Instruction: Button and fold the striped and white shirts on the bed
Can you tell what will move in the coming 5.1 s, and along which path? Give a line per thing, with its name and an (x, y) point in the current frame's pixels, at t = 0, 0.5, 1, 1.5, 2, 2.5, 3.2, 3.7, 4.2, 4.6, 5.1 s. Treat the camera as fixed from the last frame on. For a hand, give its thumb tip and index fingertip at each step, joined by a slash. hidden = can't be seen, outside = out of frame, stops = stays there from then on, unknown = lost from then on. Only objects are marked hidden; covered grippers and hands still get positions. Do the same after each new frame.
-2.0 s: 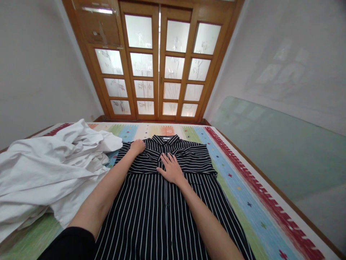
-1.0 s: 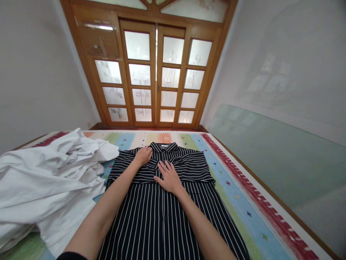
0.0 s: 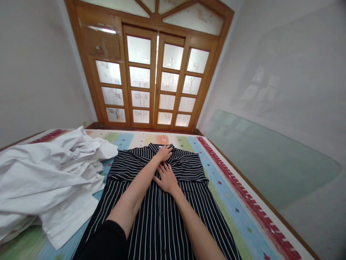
black shirt with white stripes: (161, 204) (160, 205) (159, 204) (160, 203) (160, 204) (160, 215) (161, 227) (161, 232) (162, 235) (162, 234) (163, 230)
left hand: (171, 153)/(173, 149) (169, 144)/(171, 144) (168, 145)/(166, 144) (153, 147)/(156, 148) (145, 151)/(148, 149) (113, 192)/(115, 184) (95, 233)/(94, 217) (82, 258)/(83, 238) outside outside/(84, 244) (88, 233)/(87, 221)
right hand: (153, 176)/(156, 165) (155, 176)/(155, 165) (153, 176)/(156, 165) (153, 176)/(156, 165) (154, 175)/(156, 165) (182, 179)/(179, 169) (222, 232)/(220, 212) outside/(231, 237) outside (236, 252)/(227, 229) (224, 222)/(221, 214)

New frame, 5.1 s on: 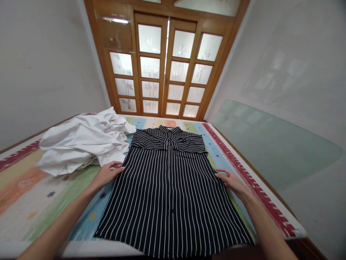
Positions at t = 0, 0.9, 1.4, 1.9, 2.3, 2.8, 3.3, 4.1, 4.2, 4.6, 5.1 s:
black shirt with white stripes: (171, 178) (169, 177) (169, 178) (170, 178) (168, 179) (169, 179) (175, 183) (174, 188) (174, 187) (173, 168) (174, 169)
left hand: (126, 167)/(123, 165) (129, 163)/(122, 167) (130, 160)/(124, 163) (127, 173)/(122, 179) (126, 182)/(121, 188) (133, 163)/(128, 156) (129, 176)/(129, 174) (130, 176)/(132, 175) (131, 172)/(132, 171) (138, 146)/(136, 148) (136, 151)/(133, 147)
right hand: (215, 174)/(214, 172) (213, 168)/(214, 168) (213, 164)/(216, 163) (222, 184)/(228, 187) (222, 192)/(232, 196) (215, 179)/(213, 171) (229, 186)/(227, 185) (226, 183)/(224, 184) (225, 179)/(223, 181) (213, 153)/(214, 156) (214, 162)/(215, 156)

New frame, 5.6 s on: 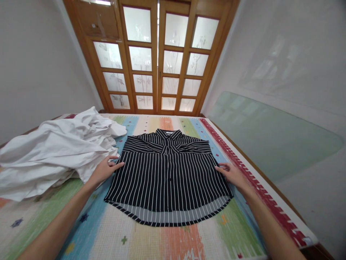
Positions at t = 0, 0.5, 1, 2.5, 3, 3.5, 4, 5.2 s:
black shirt with white stripes: (169, 172) (169, 177) (169, 183) (168, 165) (168, 160) stops
left hand: (125, 163)/(119, 160) (121, 174)/(113, 175) (117, 173)/(115, 169) unknown
right hand: (215, 167)/(218, 166) (219, 180)/(220, 172) (223, 179)/(226, 173) (216, 162)/(215, 158) (210, 157)/(210, 152) (209, 154)/(209, 150) (206, 152)/(207, 151) (210, 149)/(213, 149)

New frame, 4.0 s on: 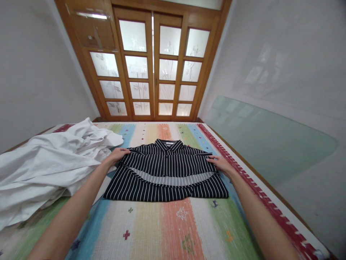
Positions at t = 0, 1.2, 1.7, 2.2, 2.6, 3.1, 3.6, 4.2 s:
black shirt with white stripes: (167, 171) (168, 170) (167, 171) (168, 173) (168, 173) (171, 184) stops
left hand: (133, 153)/(130, 153) (132, 153)/(127, 153) (119, 180)/(115, 169) (116, 190)/(111, 177) (114, 190)/(110, 181) (107, 208)/(106, 200) (135, 212)/(138, 206) (145, 201)/(149, 189)
right hand: (206, 160)/(207, 158) (209, 157)/(213, 156) (219, 194)/(221, 176) (226, 198)/(226, 176) (226, 194)/(227, 182) (235, 209)/(233, 197) (214, 211)/(208, 207) (208, 211)/(201, 208)

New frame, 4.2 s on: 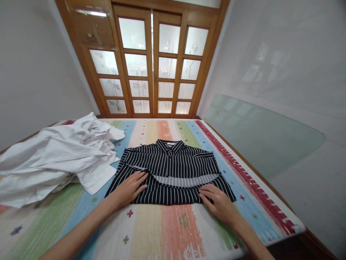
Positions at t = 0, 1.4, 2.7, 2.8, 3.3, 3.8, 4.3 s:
left hand: (146, 186)/(150, 177) (145, 152)/(146, 151) (136, 142)/(136, 143) (136, 142)/(135, 144) (133, 141)/(131, 141) (129, 156)/(127, 160) (128, 165)/(124, 161)
right hand: (202, 194)/(196, 193) (199, 159)/(198, 152) (210, 150)/(209, 147) (209, 151)/(208, 147) (208, 150)/(211, 147) (216, 167)/(216, 162) (218, 175)/(221, 170)

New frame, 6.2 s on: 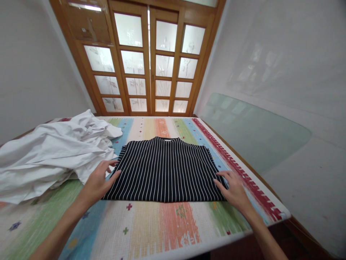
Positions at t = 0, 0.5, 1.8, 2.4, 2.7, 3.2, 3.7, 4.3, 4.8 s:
left hand: (122, 173)/(120, 164) (178, 192)/(179, 177) (175, 194)/(178, 173) (170, 163)/(169, 159) (166, 164)/(163, 154) (173, 183)/(169, 166) (154, 188)/(157, 164) (144, 156)/(140, 149) (149, 152)/(144, 144)
right hand: (215, 180)/(215, 175) (166, 157)/(163, 150) (165, 144)/(169, 138) (180, 143)/(187, 142) (182, 145)/(187, 141) (176, 147)/(176, 142) (181, 151)/(183, 146) (193, 146)/(193, 143) (191, 152)/(191, 144)

